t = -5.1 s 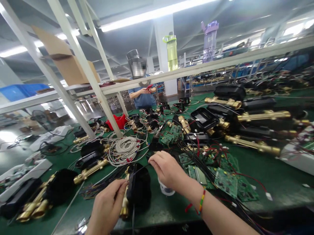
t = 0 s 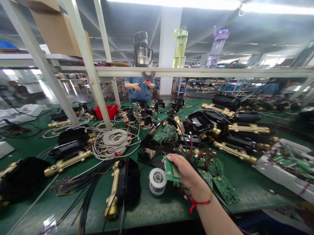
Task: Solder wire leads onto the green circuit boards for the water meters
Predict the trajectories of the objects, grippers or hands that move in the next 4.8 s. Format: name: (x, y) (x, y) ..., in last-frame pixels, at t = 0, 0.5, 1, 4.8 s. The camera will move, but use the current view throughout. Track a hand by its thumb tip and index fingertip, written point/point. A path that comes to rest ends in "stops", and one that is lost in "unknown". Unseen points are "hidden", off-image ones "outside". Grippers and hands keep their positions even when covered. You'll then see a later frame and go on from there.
green circuit board with LCD: (172, 170) (166, 177) (160, 176) (167, 178)
right hand: (164, 156)/(165, 164) (158, 165)/(158, 168) (159, 161)/(157, 158) unknown

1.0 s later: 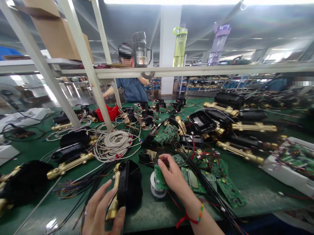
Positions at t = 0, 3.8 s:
green circuit board with LCD: (162, 178) (169, 180)

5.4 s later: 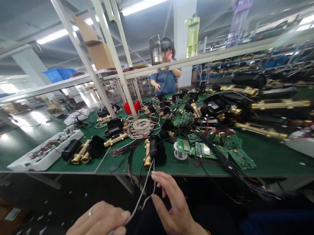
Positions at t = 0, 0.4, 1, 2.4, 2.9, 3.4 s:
gray meter cable: hidden (128, 183) (131, 165) hidden hidden (168, 140)
right hand: (156, 193)/(152, 177) (153, 192)/(149, 194) (165, 159)/(163, 165) (155, 149)/(161, 151) (159, 136)/(161, 139) (178, 140)/(178, 141)

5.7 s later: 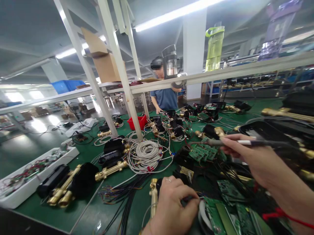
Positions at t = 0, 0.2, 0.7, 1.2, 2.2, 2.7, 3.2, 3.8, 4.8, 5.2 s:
soldering iron: (240, 142) (295, 188) outside outside outside outside outside outside outside outside
gray meter cable: (196, 198) (198, 201) (192, 212) (194, 218) (195, 220) (195, 220) (195, 220) (200, 219) (210, 221) (209, 222)
left hand: (194, 200)/(200, 203) (196, 200)/(200, 206) (199, 211)/(203, 219) (200, 215)/(204, 225) (200, 214)/(203, 224) (199, 214)/(204, 225) (200, 216)/(204, 225) (200, 211)/(208, 221) (213, 216)/(214, 225) (212, 217)/(212, 226)
right hand: (220, 139)/(223, 143) (274, 171)/(278, 181) outside (295, 233)/outside outside (287, 234)/outside (291, 231)/outside outside outside outside

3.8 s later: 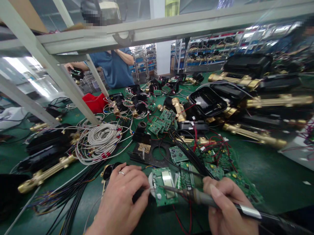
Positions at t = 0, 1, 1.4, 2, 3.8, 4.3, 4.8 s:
soldering iron: (220, 203) (219, 205) (217, 204) (214, 203) hidden (208, 218) (127, 173)
gray meter cable: (146, 189) (152, 191) (152, 190) (152, 191) outside stops
left hand: (144, 185)/(150, 192) (151, 189)/(154, 194) (151, 189)/(152, 195) (150, 188)/(152, 194) outside/(72, 233) unknown
right hand: (211, 180)/(219, 204) (210, 182)/(216, 206) (206, 181)/(212, 205) (204, 182)/(212, 205) unknown

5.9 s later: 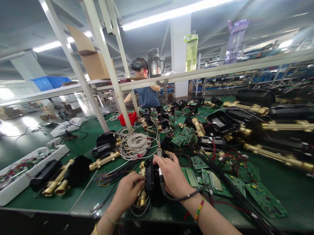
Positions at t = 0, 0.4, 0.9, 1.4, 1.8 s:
soldering iron: (160, 163) (162, 166) (180, 165) (195, 170) (197, 170)
gray meter cable: (145, 180) (148, 174) (160, 174) (181, 173) (184, 173)
left hand: (143, 181)/(146, 182) (144, 179)/(148, 181) (143, 179)/(145, 180) (174, 175)/(179, 176) (176, 175)/(180, 179)
right hand: (162, 174)/(153, 166) (162, 176)/(156, 172) (177, 171)/(170, 168) (188, 174)/(185, 174) (189, 175)/(187, 175)

